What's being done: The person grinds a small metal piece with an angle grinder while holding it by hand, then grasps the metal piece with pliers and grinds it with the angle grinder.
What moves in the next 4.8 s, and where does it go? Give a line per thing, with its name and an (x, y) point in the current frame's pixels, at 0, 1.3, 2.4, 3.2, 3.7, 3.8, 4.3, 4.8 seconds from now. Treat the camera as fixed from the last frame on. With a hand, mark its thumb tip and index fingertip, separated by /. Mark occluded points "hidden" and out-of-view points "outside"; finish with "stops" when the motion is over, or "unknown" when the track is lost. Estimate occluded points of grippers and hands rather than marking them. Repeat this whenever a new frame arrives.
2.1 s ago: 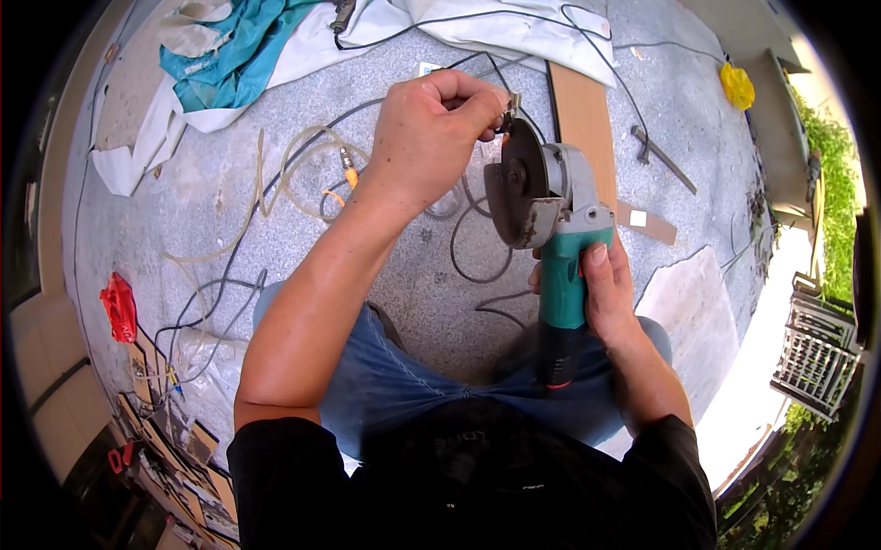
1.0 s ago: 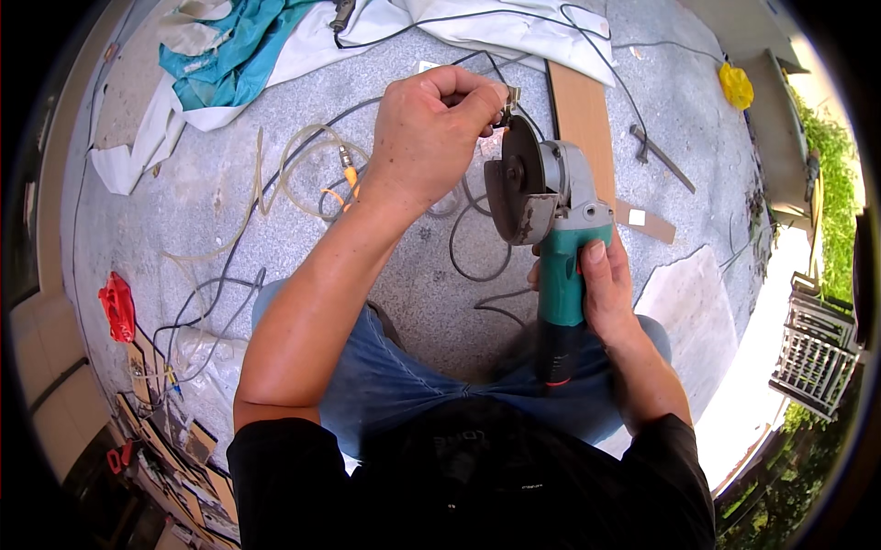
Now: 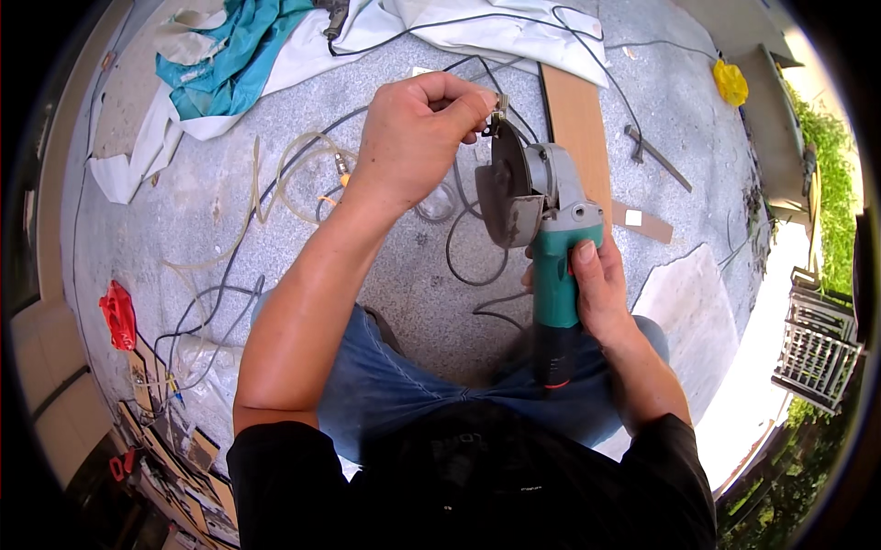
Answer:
green angle grinder: (552, 242) (561, 226) (440, 270) (436, 265) (452, 274) (451, 275) (445, 280) (445, 280)
small metal piece: (496, 113) (382, 42) (249, 247) (295, 249) stops
left hand: (488, 100)/(489, 107) (340, 42)/(369, 29) (246, 247)/(253, 247) (289, 250)/(290, 246) (271, 257)/(271, 254) (270, 270)/(271, 265) (323, 431)/(323, 422) outside
right hand: (573, 241)/(564, 194) (565, 247)/(552, 214) (445, 282)/(447, 280) (437, 280)/(450, 272) (443, 291)/(459, 264) (443, 293)/(461, 265) (473, 367)/(488, 351) outside/(528, 516)

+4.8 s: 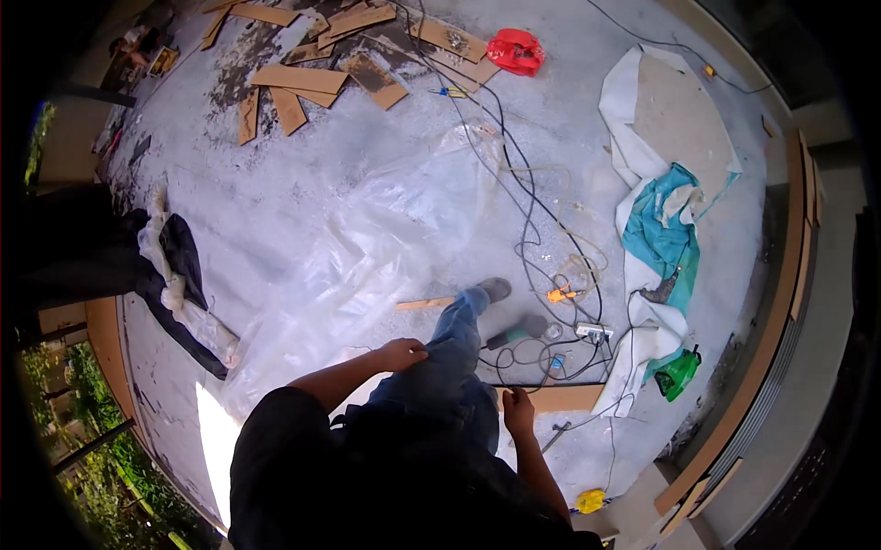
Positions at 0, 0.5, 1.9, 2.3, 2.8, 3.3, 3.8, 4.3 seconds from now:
small metal piece: (545, 257) (545, 257) (545, 257) (545, 257) (545, 257) (552, 253) (553, 248) (526, 239)
pliers with blue and yellow handles: (447, 92) (447, 92) (455, 81) (431, 100) (409, 130) (415, 117) (501, 182) (512, 219)
left hand: (427, 355)/(424, 351) (331, 353)/(336, 360) (451, 91)/(454, 80) (421, 103)/(428, 102) (411, 138)/(408, 143) (406, 126)/(408, 123) (478, 183)/(488, 182) (489, 212)/(504, 219)
right hand: (506, 392)/(512, 391) (475, 403)/(486, 398) (481, 283)/(479, 288) (498, 272)/(497, 277) (545, 265)/(546, 269) (550, 257)/(556, 264) (554, 251)/(554, 252) (525, 245)/(527, 244)

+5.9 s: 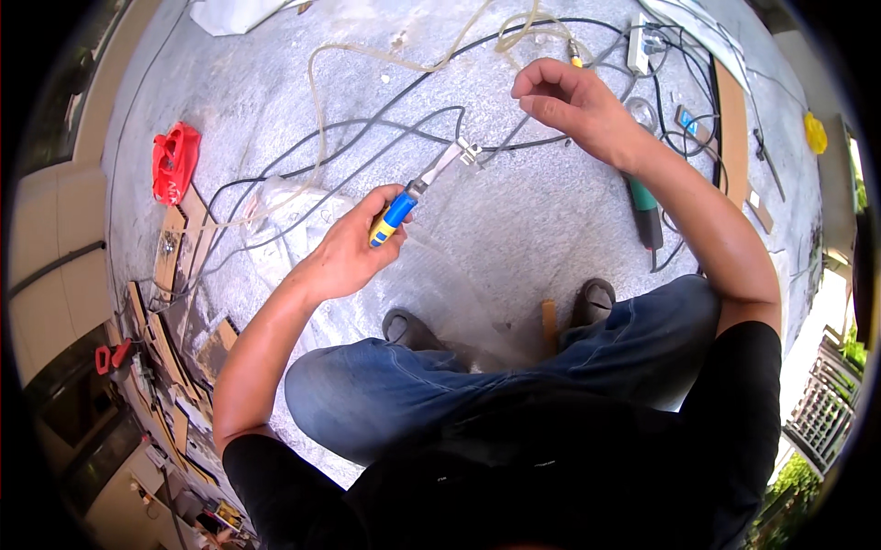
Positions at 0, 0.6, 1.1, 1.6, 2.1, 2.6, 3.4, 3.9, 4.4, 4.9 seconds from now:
green angle grinder: (641, 192) (635, 183) (690, 139) (788, 87) (744, 158) (718, 187) (709, 170) (703, 164) stops
small metal piece: (469, 153) (448, 157) (409, 172) (490, 39) (584, 56) (612, 62) (611, 90) stops
pliers with blue and yellow handles: (410, 197) (416, 192) (364, 259) (434, 80) (533, 52) (556, 59) (557, 78) stops
left hand: (398, 240)/(404, 193) (433, 218)/(420, 214) (385, 301)/(353, 288) (452, 126)/(417, 114) (517, 78)/(506, 53) (507, 75)/(518, 43) (510, 92)/(521, 66) (506, 98)/(522, 63) (507, 98)/(523, 63) (507, 89)/(522, 63)
right hand: (525, 105)/(520, 100) (629, 202)/(645, 189) (676, 160)/(673, 144) (814, 110)/(732, 22) (781, 160)/(724, 133) (762, 182)/(697, 178) (742, 168)/(692, 162) (734, 159)/(687, 155) (734, 159)/(687, 153) (732, 151)/(681, 153)

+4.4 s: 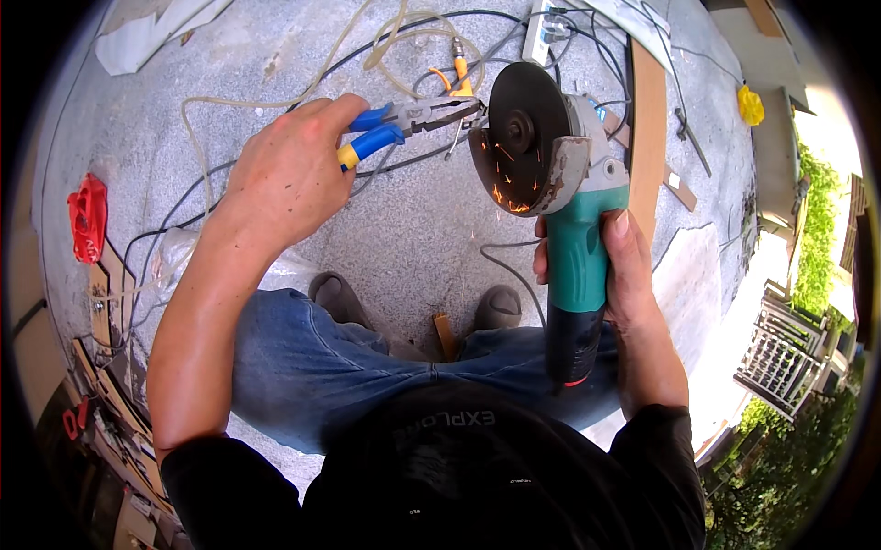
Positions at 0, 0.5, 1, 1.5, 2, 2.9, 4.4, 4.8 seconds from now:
green angle grinder: (570, 219) (570, 212) (570, 209) (568, 205) (563, 195) (556, 188) stops
small metal piece: (478, 111) (478, 108) (475, 110) (477, 107) (474, 101) (468, 97) (466, 80) (465, 80)
pliers with blue and yellow handles: (395, 122) (397, 122) (395, 123) (395, 118) (396, 115) (394, 113) (385, 97) (386, 98)
left hand: (338, 161)/(355, 113) (338, 152)/(355, 112) (334, 159)/(352, 114) (336, 154)/(354, 112) (338, 146)/(358, 113) (339, 148)/(357, 110) (330, 131)/(348, 96) (329, 133)/(346, 94)
right hand: (617, 210)/(560, 192) (616, 199)/(554, 191) (614, 195)/(548, 194) (600, 189)/(555, 177) (597, 175)/(542, 180) (588, 161)/(537, 172) (602, 161)/(540, 169) (593, 168)/(543, 164)

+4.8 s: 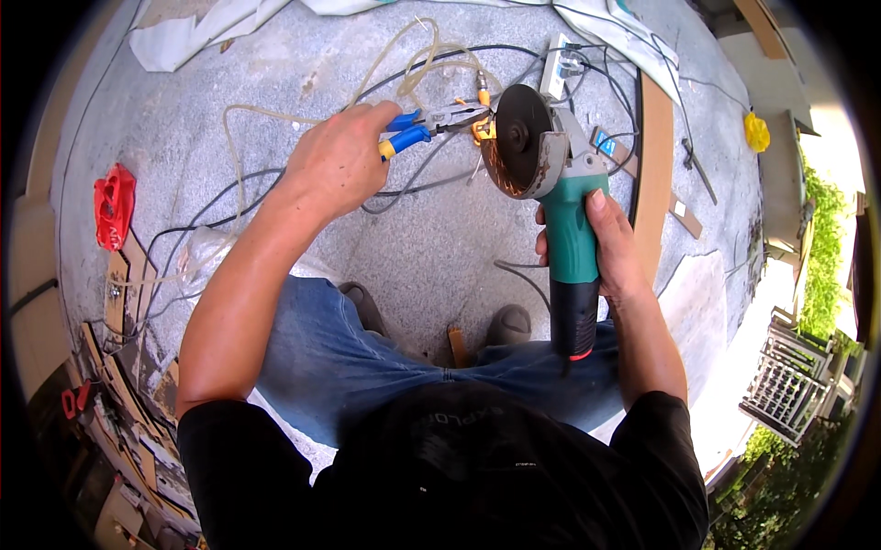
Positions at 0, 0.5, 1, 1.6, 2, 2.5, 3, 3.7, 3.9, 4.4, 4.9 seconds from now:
small metal piece: (490, 114) (489, 110) (478, 97) (491, 110) (491, 113) (488, 105) (493, 125) stops
pliers with blue and yellow handles: (423, 125) (422, 123) (409, 112) (420, 121) (421, 124) (417, 117) (424, 129) stops
left hand: (373, 151)/(388, 119) (371, 151)/(386, 119) (361, 143)/(375, 106) (372, 150)/(386, 118) (371, 150)/(385, 117) (367, 144)/(382, 110) (369, 149)/(386, 118) stops

